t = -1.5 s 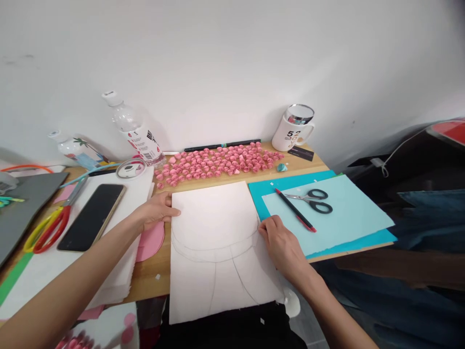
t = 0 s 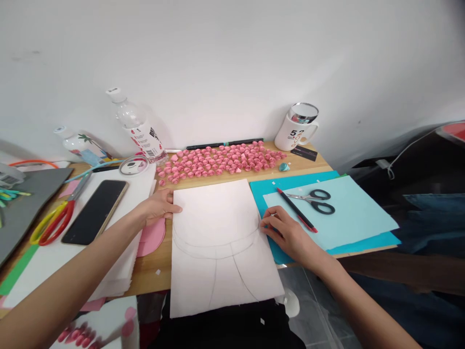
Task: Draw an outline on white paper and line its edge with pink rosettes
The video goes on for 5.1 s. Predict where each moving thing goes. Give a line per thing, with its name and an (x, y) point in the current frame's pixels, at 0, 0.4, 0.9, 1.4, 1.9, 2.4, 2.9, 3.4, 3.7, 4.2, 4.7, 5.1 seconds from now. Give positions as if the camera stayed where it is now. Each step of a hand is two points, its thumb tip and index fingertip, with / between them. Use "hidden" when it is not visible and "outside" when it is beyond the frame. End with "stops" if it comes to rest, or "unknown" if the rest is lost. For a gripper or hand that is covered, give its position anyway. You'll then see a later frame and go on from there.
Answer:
right hand: (267, 226)/(263, 230) (260, 238)/(258, 245) (259, 235)/(258, 244) (261, 236)/(259, 244) (260, 237)/(259, 241) (258, 237)/(260, 245) (263, 237)/(263, 246) (261, 234)/(266, 247) (261, 234)/(266, 246) (258, 235)/(265, 245) (258, 235)/(265, 245) (262, 234)/(261, 242)

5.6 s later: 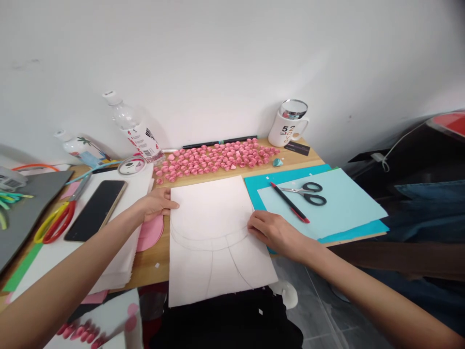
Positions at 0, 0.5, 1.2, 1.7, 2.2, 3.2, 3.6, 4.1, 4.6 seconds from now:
white paper sheet with pencil outline: (217, 236) (216, 236) (216, 236) (217, 236) (216, 236) (221, 228) (218, 226) (219, 233) (219, 233)
left hand: (186, 209)/(182, 197) (185, 209)/(182, 197) (185, 209)/(182, 197) (184, 209)/(182, 196) (182, 211)/(181, 196) (180, 193)/(180, 189) (178, 199)/(169, 190) (174, 182)/(174, 182) (177, 180)/(177, 184)
right hand: (252, 228)/(254, 234) (252, 227)/(254, 234) (258, 229)/(255, 236) (260, 210)/(259, 215) (306, 260)/(299, 262) (267, 215)/(260, 203) (266, 212)/(257, 202) (260, 164)/(256, 161) (253, 165)/(249, 159)

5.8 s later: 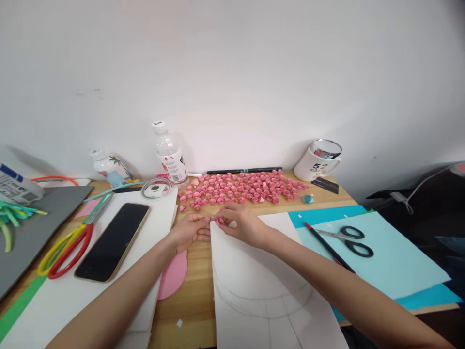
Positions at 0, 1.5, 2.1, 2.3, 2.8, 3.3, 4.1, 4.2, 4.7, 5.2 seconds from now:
pink paper rosette: (220, 221) (214, 224) (210, 222) stops
pink paper rosette: hidden hidden hidden hidden hidden hidden hidden hidden (214, 177) (216, 217)
right hand: (221, 223)/(214, 222) (216, 225)/(215, 221) (254, 194)/(249, 196) (256, 192)/(249, 195) (259, 181)/(255, 185) (230, 180)/(224, 181) (213, 182)/(212, 184) (214, 182)/(212, 184) (216, 182)/(215, 186) (221, 220)/(221, 225)

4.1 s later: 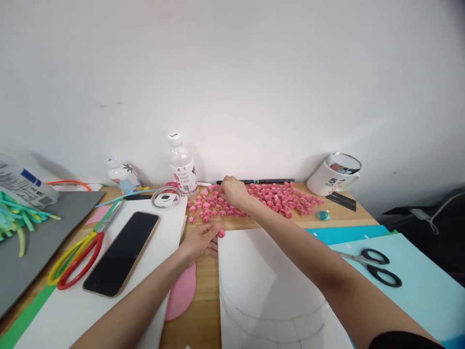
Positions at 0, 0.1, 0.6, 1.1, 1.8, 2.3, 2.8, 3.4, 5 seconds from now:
pink paper rosette: hidden hidden (226, 188) (228, 231) (227, 233) (230, 234) (230, 236) (231, 237) (227, 236)
right hand: (224, 192)/(222, 194) (224, 192)/(222, 194) (228, 194)/(227, 198) (233, 234)/(233, 240) (233, 236)/(232, 243) (228, 239)/(222, 233) (225, 242)/(220, 240) (226, 242)/(221, 240) unknown

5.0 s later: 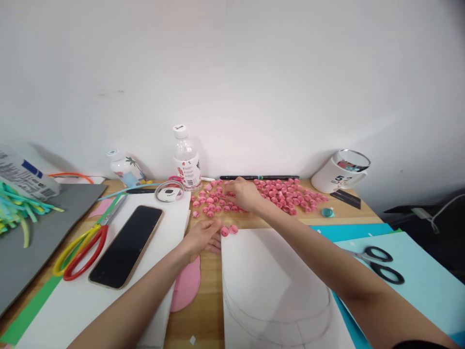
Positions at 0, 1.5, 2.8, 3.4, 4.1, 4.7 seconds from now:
left hand: (227, 218)/(227, 233) (233, 219)/(230, 236) (236, 227)/(227, 236) stops

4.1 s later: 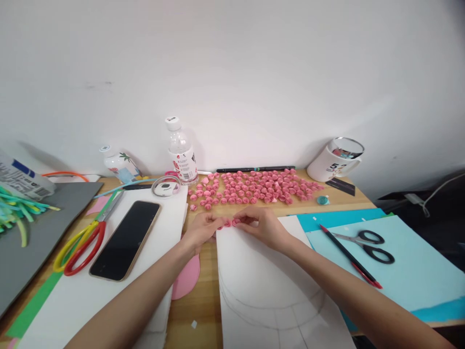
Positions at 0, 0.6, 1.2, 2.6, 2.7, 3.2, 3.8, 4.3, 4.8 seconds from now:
pink paper rosette: hidden hidden hidden hidden hidden hidden hidden (211, 179) (256, 198)
left hand: (232, 217)/(221, 225) (232, 215)/(222, 225) (229, 210)/(229, 223) (223, 208)/(226, 224) (223, 208)/(225, 224) (224, 209)/(225, 225) (232, 245)/(226, 227) (230, 245)/(221, 228) (234, 242)/(231, 227)
right hand: (238, 224)/(234, 222) (236, 226)/(233, 224) (233, 224)/(231, 218) (224, 252)/(219, 225) (224, 252)/(219, 225) (228, 247)/(221, 224) (223, 176)/(219, 178) (212, 177)/(210, 178) (255, 201)/(255, 196)

